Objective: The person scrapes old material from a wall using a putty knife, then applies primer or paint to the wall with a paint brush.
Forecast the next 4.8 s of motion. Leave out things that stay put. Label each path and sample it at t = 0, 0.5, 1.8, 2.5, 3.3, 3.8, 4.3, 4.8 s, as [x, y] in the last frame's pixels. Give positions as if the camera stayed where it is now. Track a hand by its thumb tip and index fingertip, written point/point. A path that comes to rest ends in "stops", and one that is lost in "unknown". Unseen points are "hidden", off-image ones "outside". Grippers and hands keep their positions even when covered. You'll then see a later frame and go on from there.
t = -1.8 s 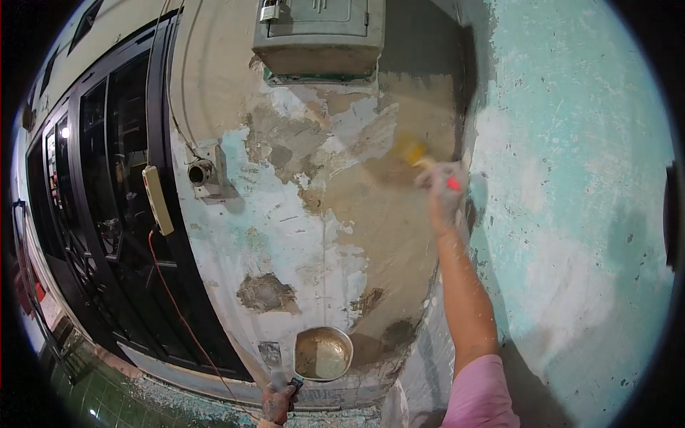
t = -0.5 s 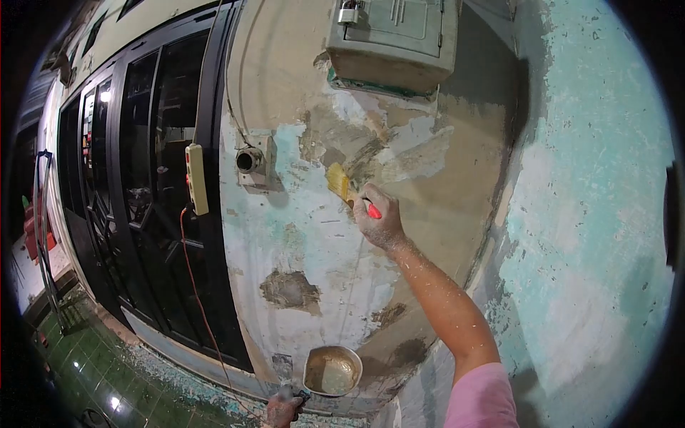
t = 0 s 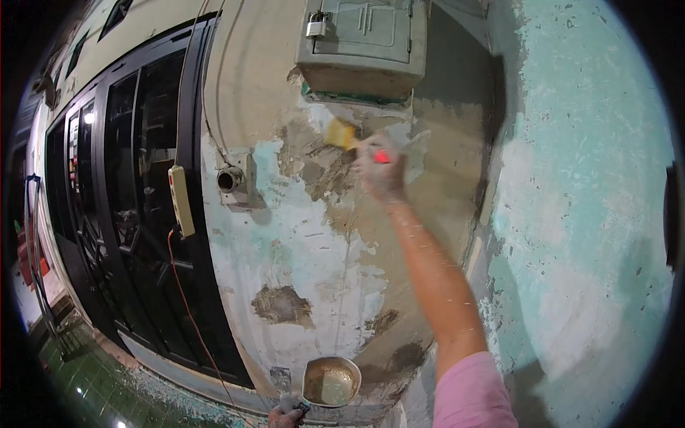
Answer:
yellow paint brush with red-tipped handle: [354, 141] [446, 226] [454, 190] [244, 418] outside outside stops
cream plastic dipper with dark handle: [331, 382] [331, 385] [321, 388] [252, 418] outside stops
metal putty knife: [283, 388] [286, 388] [273, 386] [192, 422] outside outside [235, 419] [321, 352]
left hand: [304, 405]/[299, 416] [305, 405]/[304, 412] [291, 405]/[293, 409] outside outside outside [231, 427]/[235, 427] [311, 371]/[317, 377]
right hand: [360, 149]/[363, 153] [454, 233]/[449, 238] [467, 203]/[467, 205] [248, 413]/[252, 413] outside outside [269, 426]/[270, 425] [338, 344]/[333, 348]

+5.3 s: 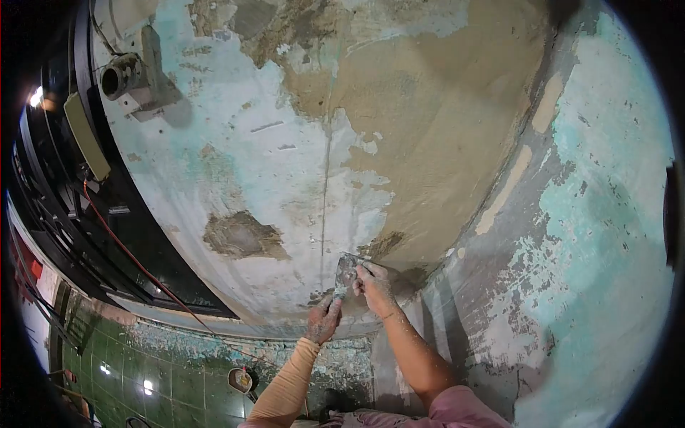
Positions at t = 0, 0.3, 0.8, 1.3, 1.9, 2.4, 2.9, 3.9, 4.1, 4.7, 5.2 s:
metal putty knife: [344, 278] [353, 268] [353, 274] [355, 271] [365, 272] [373, 257] [375, 261] [381, 236] [382, 243] [383, 244] [385, 237]
left hand: [338, 300]/[338, 309] [344, 287]/[339, 295] [347, 296]/[343, 300] [354, 284]/[348, 291] [362, 296]/[360, 301] [370, 283]/[363, 290] [376, 279]/[369, 288] [390, 272]/[384, 268] [386, 273]/[385, 281] [385, 274]/[385, 286] [390, 273]/[382, 277]
right hand: [359, 265]/[357, 273] [368, 256]/[364, 265] [370, 261]/[369, 273] [373, 256]/[372, 267] [379, 262]/[380, 273] [388, 249]/[384, 266] [384, 251]/[376, 261] [394, 229]/[387, 244] stops

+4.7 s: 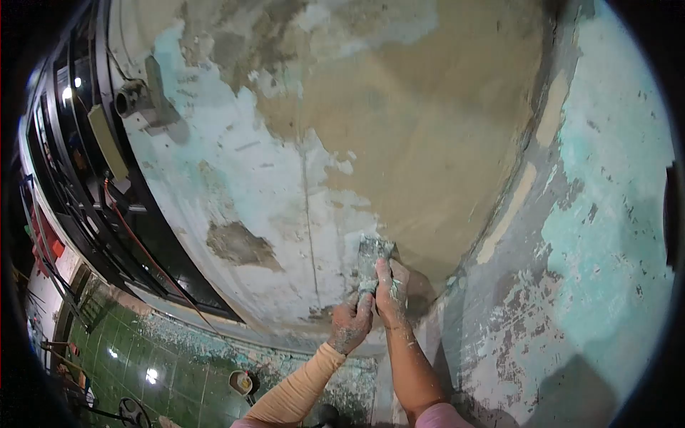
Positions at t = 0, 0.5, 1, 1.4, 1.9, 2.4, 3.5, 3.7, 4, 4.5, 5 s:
metal putty knife: [370, 266] [372, 259] [372, 258] [372, 257] [376, 250] [297, 356] [311, 276] [323, 261] [335, 240] [341, 252] [339, 242]
left hand: [368, 297]/[369, 309] [372, 297]/[366, 300] [372, 305]/[369, 298] [371, 296]/[369, 288] [376, 286]/[378, 303] [300, 371]/[295, 369] [298, 304]/[305, 313] [312, 292]/[319, 302] [325, 276]/[330, 287] [340, 285]/[343, 299] [335, 277]/[338, 290]
right hand: [383, 259]/[377, 272] [383, 257]/[378, 267] [387, 254]/[379, 266] [389, 239]/[383, 251] [388, 244]/[382, 257] [353, 367]/[352, 368] [332, 281]/[329, 290] [335, 253]/[335, 272] [346, 230]/[346, 247] [352, 238]/[357, 259] [349, 228]/[359, 246]

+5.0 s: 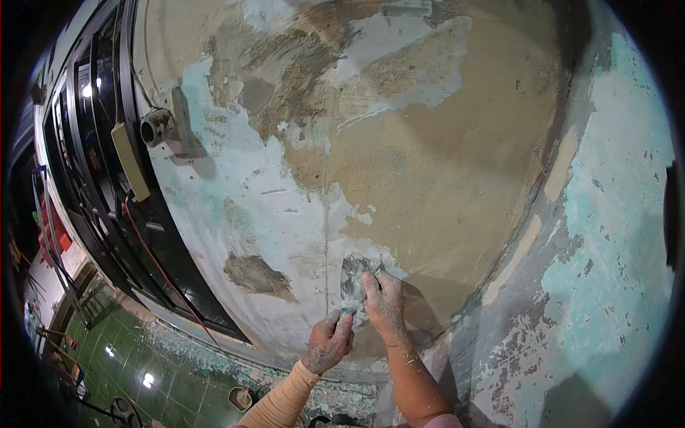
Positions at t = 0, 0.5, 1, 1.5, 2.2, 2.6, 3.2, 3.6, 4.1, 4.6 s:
metal putty knife: [354, 284] [345, 261] [341, 241] [348, 235] [358, 221] [361, 220] [356, 225] [346, 212] [355, 194] [360, 202]
left hand: [348, 315]/[350, 327] [341, 294]/[343, 308] [339, 288]/[341, 304] [348, 279]/[350, 297] [354, 262]/[357, 285] [357, 260]/[359, 285] [356, 269]/[358, 292] [347, 264]/[351, 287] [348, 241]/[351, 267] [359, 241]/[356, 269]
right hand: [365, 272]/[372, 288] [360, 247]/[365, 265] [360, 241]/[361, 258] [367, 235]/[364, 240] [380, 215]/[378, 219] [378, 212]/[375, 215] [374, 220]/[373, 232] [369, 220]/[368, 225] [376, 191]/[372, 202] [380, 183]/[371, 198]

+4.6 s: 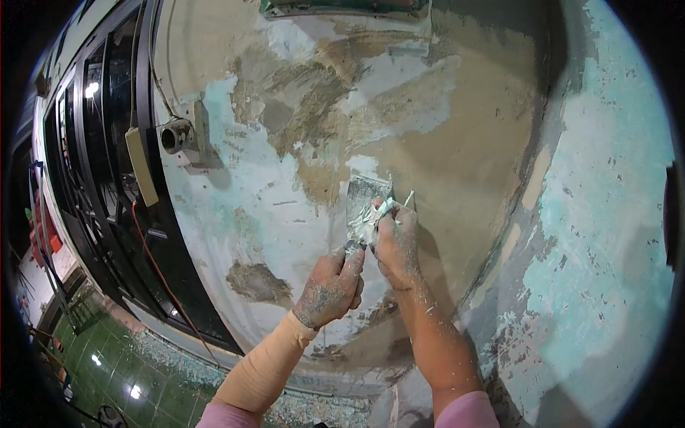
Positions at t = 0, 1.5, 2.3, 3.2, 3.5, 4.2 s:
metal putty knife: [364, 212] [346, 294] [372, 281] [387, 248] [394, 237] [411, 203]
left hand: [365, 243]/[361, 268] [342, 324]/[338, 326] [369, 317]/[363, 318] [381, 287]/[377, 298] [389, 290]/[386, 286] [410, 239]/[401, 256]
right hand: [380, 197]/[372, 210] [358, 283]/[360, 295] [385, 273]/[384, 281] [400, 247]/[399, 244] [410, 226]/[403, 232] [428, 196]/[410, 204]

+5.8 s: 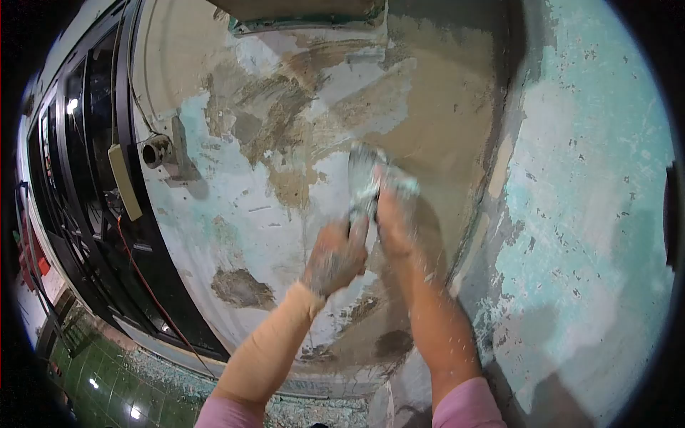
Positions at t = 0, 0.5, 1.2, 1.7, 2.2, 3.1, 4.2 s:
metal putty knife: [365, 185] [383, 155] [381, 189] [342, 292] [352, 291] [357, 281] [365, 274]
left hand: [367, 225]/[360, 237] [382, 195]/[377, 215] [384, 213]/[375, 233] [343, 318]/[339, 322] [353, 319]/[346, 319] [354, 314]/[351, 317] [365, 303]/[359, 304]
right hand: [380, 169]/[370, 186] [393, 155]/[382, 167] [396, 168]/[382, 174] [353, 277]/[351, 287] [365, 279]/[359, 287] [368, 272]/[360, 278] [379, 257]/[373, 259]

